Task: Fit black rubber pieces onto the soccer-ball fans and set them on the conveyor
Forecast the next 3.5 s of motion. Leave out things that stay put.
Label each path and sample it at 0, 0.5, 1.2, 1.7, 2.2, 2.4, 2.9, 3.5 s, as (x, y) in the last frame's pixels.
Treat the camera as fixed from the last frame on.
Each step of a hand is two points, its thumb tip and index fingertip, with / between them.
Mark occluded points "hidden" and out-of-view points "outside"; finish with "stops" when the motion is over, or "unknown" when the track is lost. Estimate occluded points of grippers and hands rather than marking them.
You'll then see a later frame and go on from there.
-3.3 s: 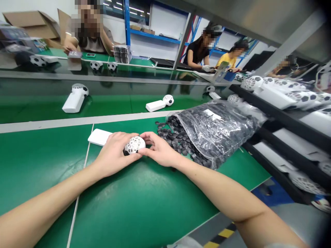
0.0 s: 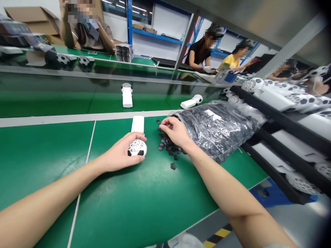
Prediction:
white soccer-ball fan: (138, 138) (137, 138) (137, 139) (137, 138) (145, 141) (145, 140) (145, 138) (117, 95)
black rubber pentagon piece: (141, 153) (141, 153) (140, 153) (140, 153) (128, 155) (129, 153) hidden hidden
black rubber pentagon piece: hidden (160, 133) (154, 134) (149, 142) (142, 151) (141, 150) (141, 148) hidden
left hand: (142, 156)/(146, 142) (142, 157)/(146, 142) (141, 157)/(146, 140) (141, 158)/(141, 140) (138, 160)/(144, 144) (143, 155)/(143, 143) (141, 152)/(142, 143) (120, 106)/(115, 95)
right hand: (159, 126)/(160, 127) (161, 136)/(160, 134) (155, 135)/(154, 136) (149, 143)/(148, 142) (143, 152)/(142, 153) (141, 151)/(142, 152) (139, 149)/(145, 148) (156, 134)/(157, 128)

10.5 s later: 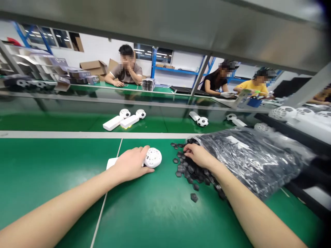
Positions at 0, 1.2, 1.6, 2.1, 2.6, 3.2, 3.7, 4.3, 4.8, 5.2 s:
white soccer-ball fan: (137, 161) (145, 164) (145, 164) (146, 165) (146, 164) (143, 164) (147, 156) (147, 157) (151, 157) (152, 157)
black rubber pentagon piece: (185, 152) (163, 167) (163, 167) (163, 168) (162, 167) (158, 169) (152, 167) stops
left hand: (154, 170)/(150, 152) (165, 169)/(163, 148) (166, 170)/(164, 152) (168, 170)/(164, 155) (166, 170)/(164, 153) (154, 167)/(162, 152) (147, 161)/(164, 153) (147, 161)/(164, 153) (148, 162)/(166, 154) (164, 180)/(167, 154)
right hand: (186, 153)/(184, 152) (170, 167)/(163, 170) (166, 167)/(164, 161) (165, 168)/(166, 153) (164, 167)/(162, 151) (180, 150)/(180, 150) (176, 160)/(176, 161) (178, 160)/(176, 158) (176, 158)/(176, 158) (176, 161)/(176, 160)

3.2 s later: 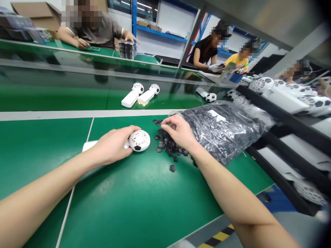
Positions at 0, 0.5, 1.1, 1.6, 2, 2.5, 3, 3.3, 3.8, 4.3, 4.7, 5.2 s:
white soccer-ball fan: (119, 144) (124, 136) (124, 136) (129, 136) (129, 136) (129, 136) (129, 136) (128, 135) (128, 136) (133, 134) (133, 136) (137, 137)
black rubber pentagon piece: (138, 147) (130, 146) (130, 146) (131, 146) (131, 146) (131, 147) (131, 148) (131, 147) (130, 148) hidden hidden hidden
black rubber pentagon piece: hidden hidden hidden hidden (157, 135) (151, 141) (139, 150) (141, 151) (139, 151) (136, 151) (136, 151) (130, 152)
left hand: (132, 147)/(141, 130) (124, 141)/(144, 131) (124, 141)/(144, 130) (125, 141)/(146, 131) (143, 158)/(146, 131) (146, 157)/(147, 131) (148, 160)/(147, 132) (148, 158)/(146, 134) (147, 156)/(143, 136) (148, 159)/(146, 136) (147, 160)/(146, 137) (142, 162)/(148, 138)
right hand: (161, 127)/(160, 126) (157, 137)/(157, 137) (159, 136)/(157, 135) (157, 135)/(157, 135) (157, 137)/(157, 137) (153, 141)/(151, 140) (142, 152)/(137, 153) (141, 152)/(143, 138) (141, 149)/(144, 136) (156, 140)/(155, 137) (156, 140)/(155, 141) (153, 139)/(151, 140)

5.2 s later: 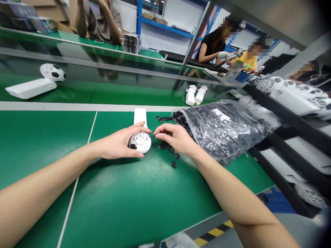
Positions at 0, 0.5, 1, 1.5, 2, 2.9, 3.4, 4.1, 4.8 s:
white soccer-ball fan: (140, 132) (142, 131) (143, 130) (143, 131) (139, 130) (145, 135) (148, 137) (149, 138) (147, 132)
black rubber pentagon piece: (155, 134) (146, 148) (145, 146) hidden hidden hidden hidden hidden hidden
black rubber pentagon piece: hidden hidden hidden hidden (160, 128) (138, 145) (140, 146) (141, 146) (140, 142)
left hand: (144, 156)/(151, 133) (150, 158)/(153, 136) (148, 149)/(154, 129) (146, 150)/(144, 135) (136, 150)/(138, 129) (143, 151)/(146, 134) (144, 149)/(145, 134) (141, 148)/(145, 133) (141, 145)/(147, 129)
right hand: (156, 135)/(154, 136) (147, 149)/(148, 149) (145, 147)/(151, 136) (162, 127)/(159, 126) (162, 130)/(159, 129) (142, 146)/(138, 146) (139, 148)/(145, 136) (140, 146)/(146, 138) (139, 141)/(146, 139)

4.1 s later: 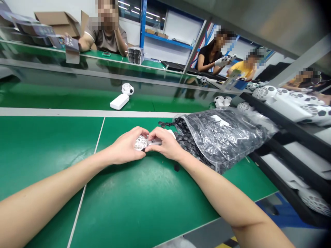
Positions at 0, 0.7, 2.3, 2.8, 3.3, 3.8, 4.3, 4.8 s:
white soccer-ball fan: (154, 141) (153, 136) (125, 87) stops
white soccer-ball fan: hidden (10, 66) (10, 66) (10, 66) (10, 66) (52, 78) (81, 91) (122, 129)
right hand: (144, 149)/(150, 141) (144, 145)/(150, 143) (153, 144)/(155, 144) (160, 140)/(160, 136) unknown

